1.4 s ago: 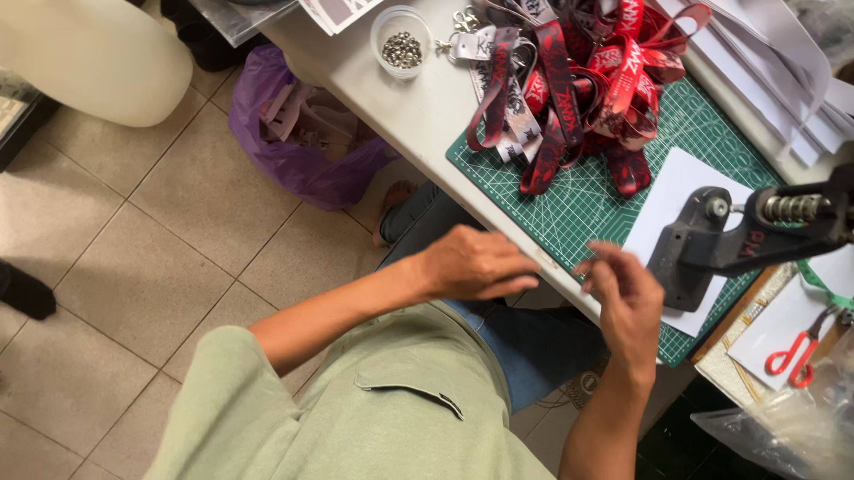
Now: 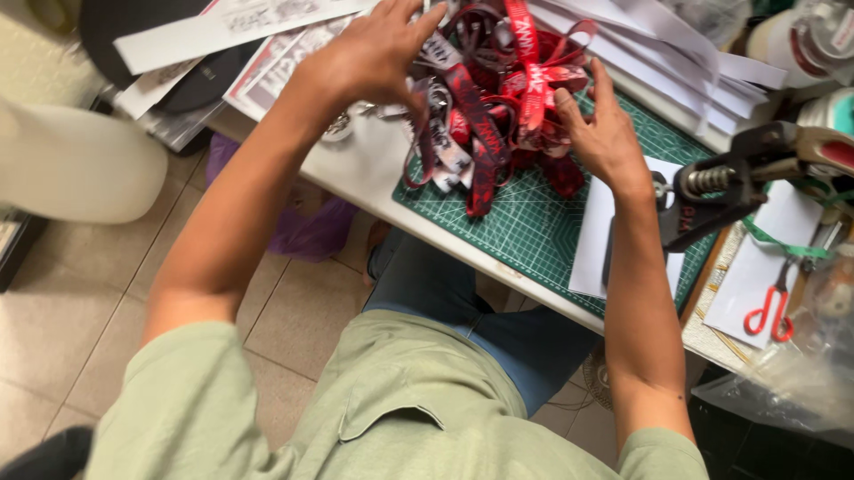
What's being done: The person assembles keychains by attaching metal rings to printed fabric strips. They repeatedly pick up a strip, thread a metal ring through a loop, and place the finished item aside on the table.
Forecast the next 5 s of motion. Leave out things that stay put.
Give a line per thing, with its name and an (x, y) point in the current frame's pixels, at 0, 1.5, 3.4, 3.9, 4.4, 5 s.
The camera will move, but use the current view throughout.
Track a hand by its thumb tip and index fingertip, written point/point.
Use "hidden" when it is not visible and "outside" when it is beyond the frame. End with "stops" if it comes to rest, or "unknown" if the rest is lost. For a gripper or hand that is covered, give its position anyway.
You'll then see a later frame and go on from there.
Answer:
bunch of red and white printed straps: (496, 96) (473, 98) hidden hidden (449, 43) (409, 38)
white printed strap with metal clasp: hidden hidden (415, 139) (415, 139) (415, 139) (445, 145)
right hand: (556, 94)/(597, 55) (528, 98)/(575, 41) unknown

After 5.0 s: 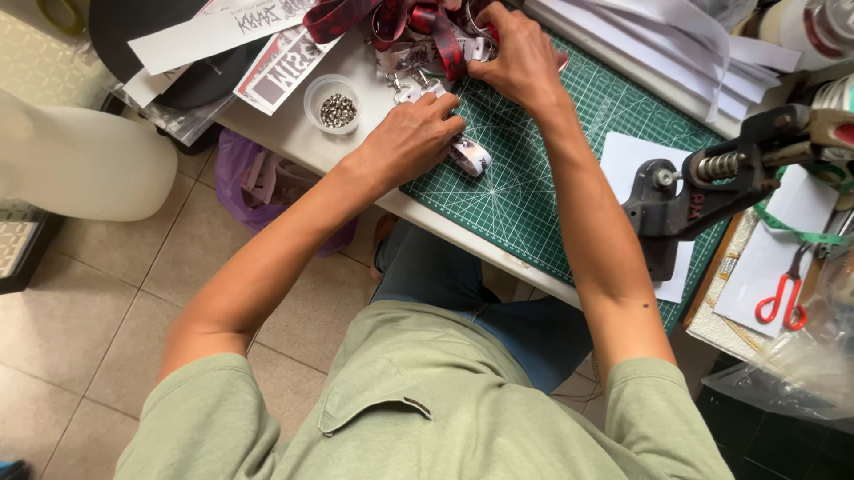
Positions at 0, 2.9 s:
bunch of red and white printed straps: (414, 29) (338, 28)
white printed strap with metal clasp: (451, 137) (501, 75)
right hand: (458, 59)/(472, 4) (537, 91)/(501, 115)

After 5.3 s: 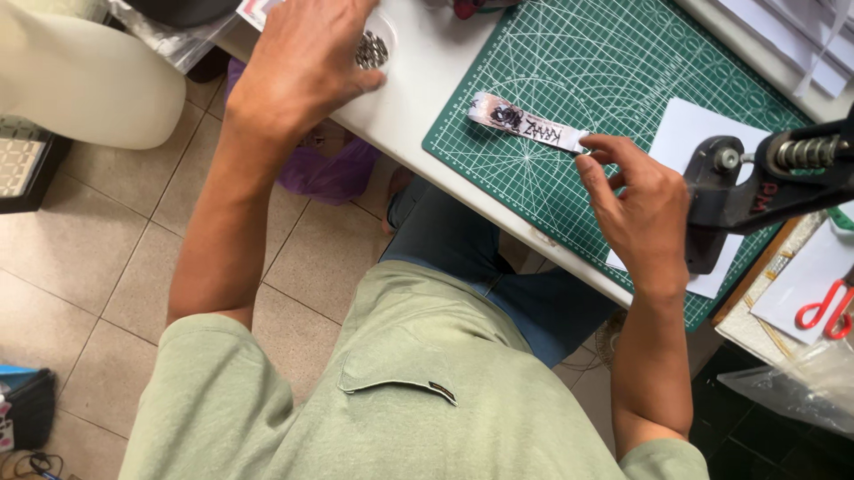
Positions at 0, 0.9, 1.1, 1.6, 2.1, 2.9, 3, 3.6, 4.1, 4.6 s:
clear plastic cup of metal rivets: (367, 45) (478, 39) (463, 36) stops
left hand: (383, 72)/outside (478, 67)/outside (464, 63)/outside (391, 50)/(396, 40) unknown
right hand: (577, 156)/(583, 140) (569, 168)/(573, 151) (574, 175)/(579, 154) (572, 172)/(577, 153) (597, 186)/(601, 167) (575, 181)/(571, 166) (566, 184)/(563, 168) (576, 189)/(578, 184) stops

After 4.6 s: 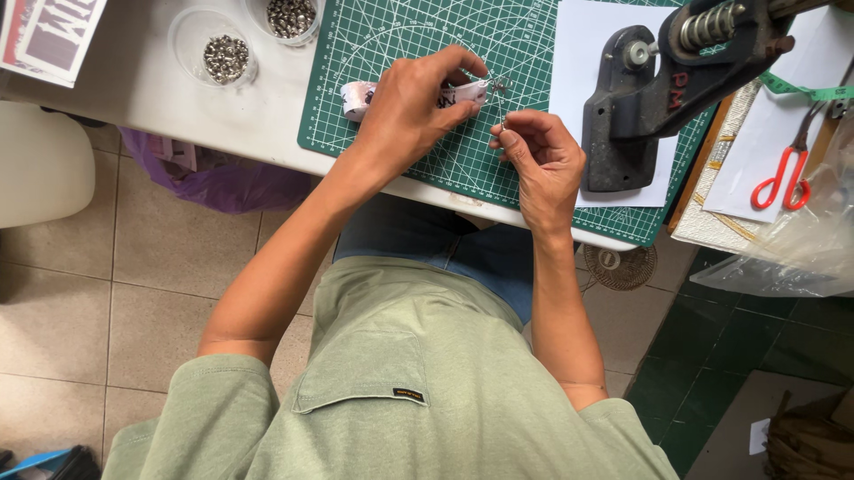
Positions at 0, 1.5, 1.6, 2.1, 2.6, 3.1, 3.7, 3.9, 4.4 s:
white printed strap with metal clasp: (416, 97) (432, 117) (432, 117) (430, 119) (429, 119) (429, 120) (432, 118) (429, 114) (414, 118)
left hand: (481, 100)/(479, 74) (488, 121)/(493, 107) (491, 120)/(495, 106) (487, 129)/(490, 114) (483, 132)/(490, 114) (480, 131)/(479, 100) (484, 131)/(488, 104) (480, 127)/(482, 102) (440, 139)/(452, 126)
right hand: (504, 134)/(506, 120) (493, 131)/(504, 101) (494, 132)/(505, 102) (491, 133)/(504, 108) (486, 130)/(499, 107) (484, 136)/(494, 123) (489, 132)/(493, 124) (488, 134)/(493, 125) (483, 148)/(481, 135)

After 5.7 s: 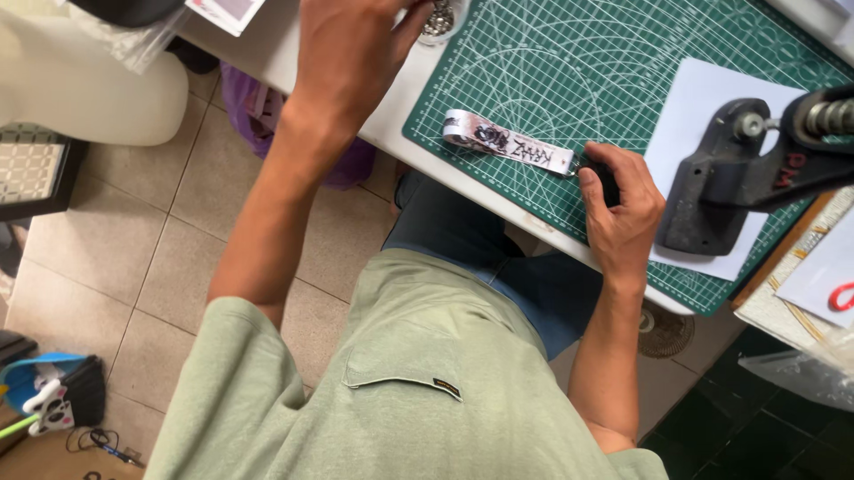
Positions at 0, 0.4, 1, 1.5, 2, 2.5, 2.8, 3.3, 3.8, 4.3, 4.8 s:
right hand: (580, 166)/(593, 146) (579, 165)/(589, 145) (587, 167)/(596, 152) (554, 219)/(568, 209) (571, 200)/(578, 193) (571, 183)/(576, 175) (564, 184)/(570, 173) (563, 182)/(567, 171) (563, 180)/(580, 162) (564, 180)/(577, 167) (565, 185)/(574, 168)

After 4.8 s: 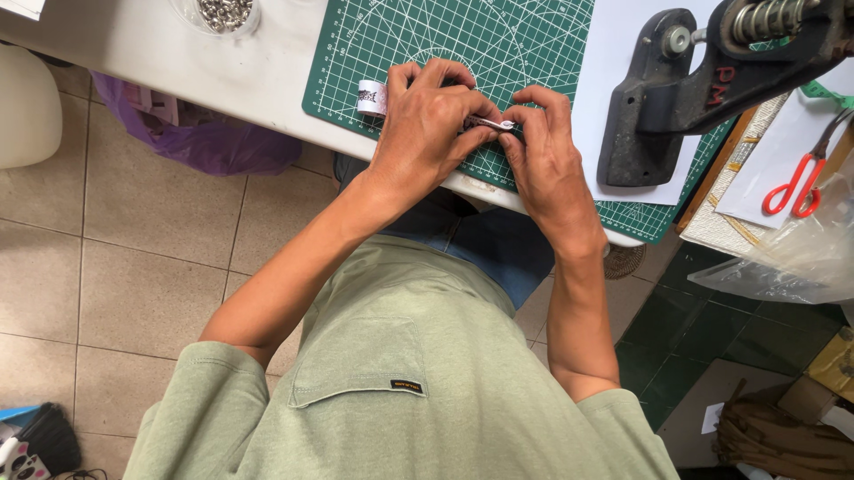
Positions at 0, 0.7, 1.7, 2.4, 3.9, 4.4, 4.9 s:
white printed strap with metal clasp: (438, 112) (439, 113) (454, 120) (442, 35) outside stops
left hand: (498, 134)/(493, 117) (497, 134)/(495, 122) (467, 110)/(458, 102) (409, 25)/outside unknown
right hand: (502, 133)/(508, 114) (505, 135)/(508, 118) (504, 128)/(498, 115) (515, 4)/outside (397, 42)/(389, 25) (410, 24)/(399, 16) (500, 18)/outside

